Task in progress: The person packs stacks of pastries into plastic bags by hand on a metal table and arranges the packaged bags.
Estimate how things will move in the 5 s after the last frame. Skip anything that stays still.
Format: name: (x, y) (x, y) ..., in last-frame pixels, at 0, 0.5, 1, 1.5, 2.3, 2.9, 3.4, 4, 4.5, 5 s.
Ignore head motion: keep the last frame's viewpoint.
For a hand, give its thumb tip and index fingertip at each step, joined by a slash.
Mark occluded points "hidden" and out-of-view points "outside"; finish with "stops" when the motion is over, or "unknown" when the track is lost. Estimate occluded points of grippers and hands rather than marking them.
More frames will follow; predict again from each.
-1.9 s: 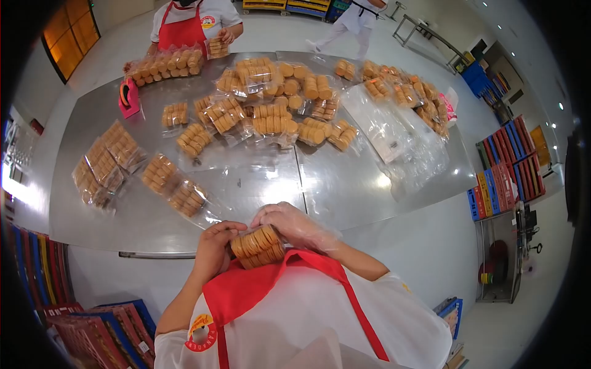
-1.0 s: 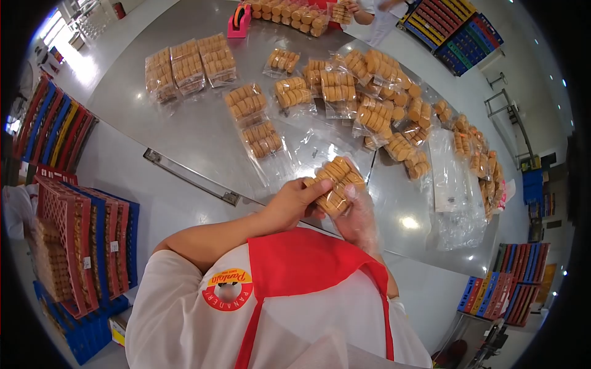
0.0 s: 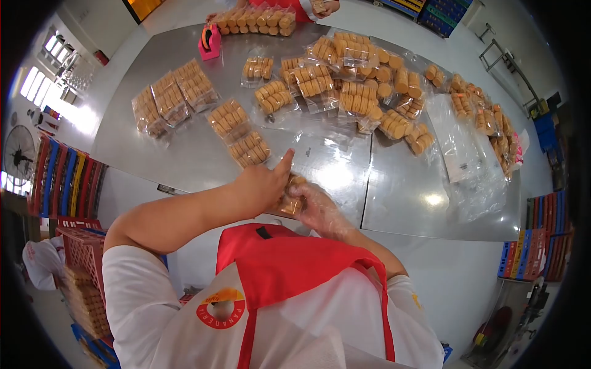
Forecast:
small wrapped pack of round pastries: (292, 196) (289, 160) (280, 158) (265, 151) (249, 156) (242, 150) (149, 202) (135, 130) (131, 135) (131, 135)
long clear bag filled with pastry packs: (240, 137) (260, 148) (262, 148) (255, 144) (237, 146) (231, 139) (144, 194) (131, 124) stops
long clear plastic bag: hidden hidden hidden hidden hidden hidden hidden hidden (284, 157) (317, 169)
left hand: (266, 191)/(284, 167) (304, 195)/(316, 168) (307, 197)/(313, 179) (306, 204)/(311, 191) (243, 185)/(246, 191) (241, 177)/(240, 179) (122, 218)/(129, 208) (125, 142)/(128, 136) (271, 164)/(274, 152) (331, 204)/(333, 179)
right hand: (292, 191)/(281, 180) (292, 189)/(289, 168) (300, 194)/(295, 175) (279, 154)/(273, 150) (249, 195)/(247, 188) (250, 187)/(251, 188) (282, 174)/(279, 179) (266, 177)/(265, 177) (354, 174)/(350, 177) (348, 195)/(347, 195)

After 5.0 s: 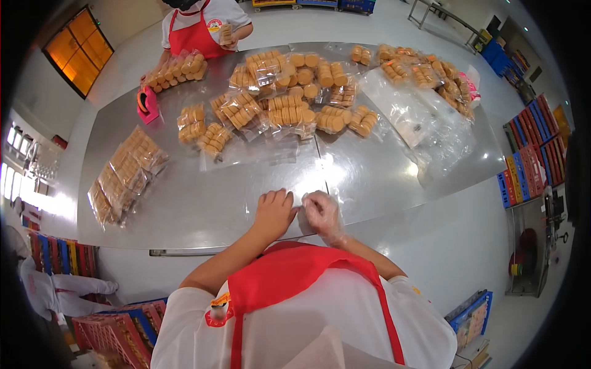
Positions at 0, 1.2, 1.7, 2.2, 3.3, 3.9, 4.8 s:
long clear plastic bag: (272, 189) (289, 203) (294, 206) (299, 213) (274, 200) (262, 182) (229, 201)
left hand: (298, 215)/(290, 192) (259, 167)/(265, 170) (262, 171)/(270, 194) (271, 178)/(274, 196) (262, 216)/(261, 211) (222, 219)/(239, 213) (201, 219)/(214, 181)
right hand: (307, 202)/(306, 202) (289, 180)/(291, 179) (283, 190)/(286, 192) (288, 209)/(293, 209) (292, 209)/(294, 210) (297, 191)/(297, 197) (218, 220)/(196, 206)

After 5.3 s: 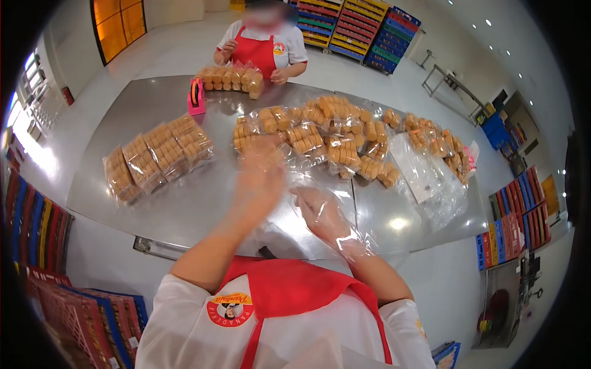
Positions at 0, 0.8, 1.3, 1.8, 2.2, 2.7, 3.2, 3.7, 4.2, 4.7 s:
long clear plastic bag: (319, 203) (317, 224) (311, 227) (320, 217) (304, 213) (309, 214) (306, 214) (280, 207) (266, 191) (266, 191)
left hand: (283, 167)/(276, 145) (282, 187)/(278, 190) (263, 190)/(261, 197) (270, 188)/(271, 198) (250, 192)/(252, 181) (260, 198)/(264, 179) (261, 187)/(256, 176) (231, 191)/(229, 184) (220, 212)/(212, 207) (226, 215)/(219, 208)
right hand: (298, 204)/(292, 183) (304, 255)/(301, 190) (311, 255)/(303, 194) (317, 252)/(309, 203) (341, 236)/(335, 214) (334, 240)/(321, 232) (289, 230)/(284, 194) (293, 222)/(289, 210) (345, 158)/(347, 149) (314, 154)/(312, 149)

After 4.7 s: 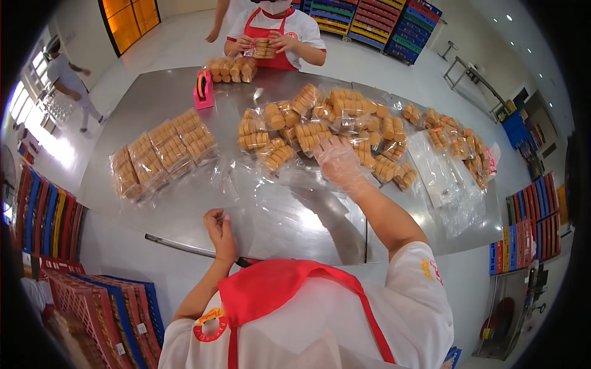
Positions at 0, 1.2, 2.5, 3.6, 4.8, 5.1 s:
small wrapped pack of round pastries: (313, 137) (298, 252) (318, 267) (300, 270) (310, 260) (309, 238)
left hand: (228, 218)/(222, 209) (294, 231)/(291, 230) (303, 241)/(298, 245) (277, 252)/(289, 249) (294, 273)/(286, 248) (298, 236)/(301, 235)
right hand: (323, 155)/(321, 150) (311, 226)/(313, 234) (328, 244)/(321, 250) (309, 246)/(300, 249) (333, 247)/(307, 247) (327, 243)/(313, 207)

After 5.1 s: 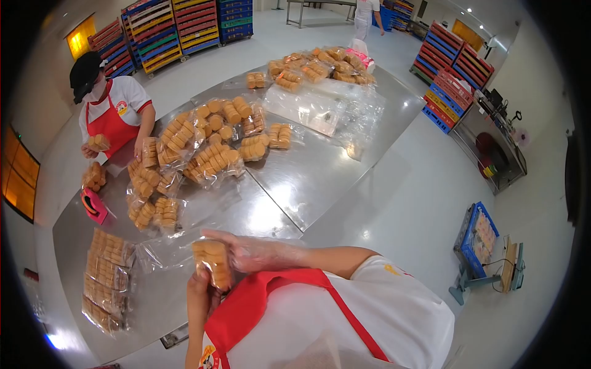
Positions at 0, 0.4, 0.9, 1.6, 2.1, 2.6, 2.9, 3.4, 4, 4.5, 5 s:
long clear plastic bag: (175, 250) (175, 250) (178, 248) (178, 248) (171, 253) (153, 266) (149, 259) (141, 238) (162, 207) (154, 268) (169, 277)
small wrapped pack of round pastries: (212, 263) (240, 239) (265, 226) (264, 225) (264, 226) (254, 231) (189, 231) (195, 239) (143, 184) (139, 267) (165, 263)
left hand: (201, 269)/(214, 262) (215, 260)/(203, 257) (208, 257)/(198, 242) (224, 229)/(217, 220) (206, 235)/(203, 235) (179, 257)/(177, 249) (173, 265)/(167, 233) (193, 262)/(183, 223) (200, 271)/(148, 266) (120, 263)/(125, 234) (214, 276)/(219, 275)
right hand: (223, 257)/(202, 235) (238, 232)/(229, 223) (268, 221)/(258, 210) (266, 219)/(256, 208) (268, 222)/(257, 208) (263, 230)/(246, 213) (208, 245)/(184, 189) (199, 256)/(180, 223) (144, 209)/(144, 155) (145, 266)/(120, 260) (176, 271)/(160, 269)

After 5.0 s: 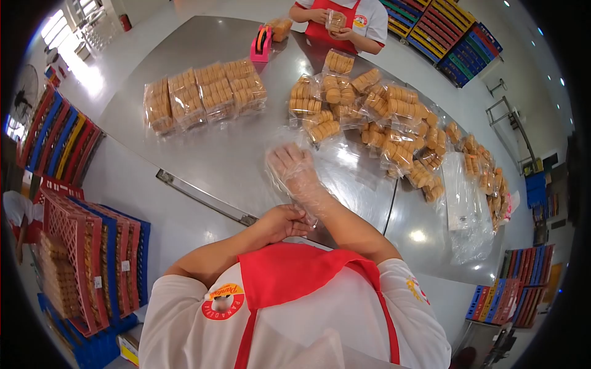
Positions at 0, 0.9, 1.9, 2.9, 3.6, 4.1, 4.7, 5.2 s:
long clear plastic bag: (294, 177) (297, 170) (346, 189) stops
small wrapped pack of round pastries: (304, 100) (304, 100) (304, 100) (303, 103) (357, 211) (341, 225) (330, 246) (329, 245)
left hand: (301, 211)/(307, 215) (303, 215)/(306, 218) (309, 155)/(308, 157) (302, 93)/(291, 83) (344, 221)/(347, 184) (347, 216)/(342, 188) (340, 219)/(336, 217) (326, 216)/(323, 221)
right hand: (281, 170)/(273, 152) (284, 184)/(280, 175) (365, 232)/(362, 233) (379, 232)/(374, 231) (365, 221)/(359, 201) (364, 214)/(361, 201) (349, 218)/(347, 221) (349, 218)/(343, 227)

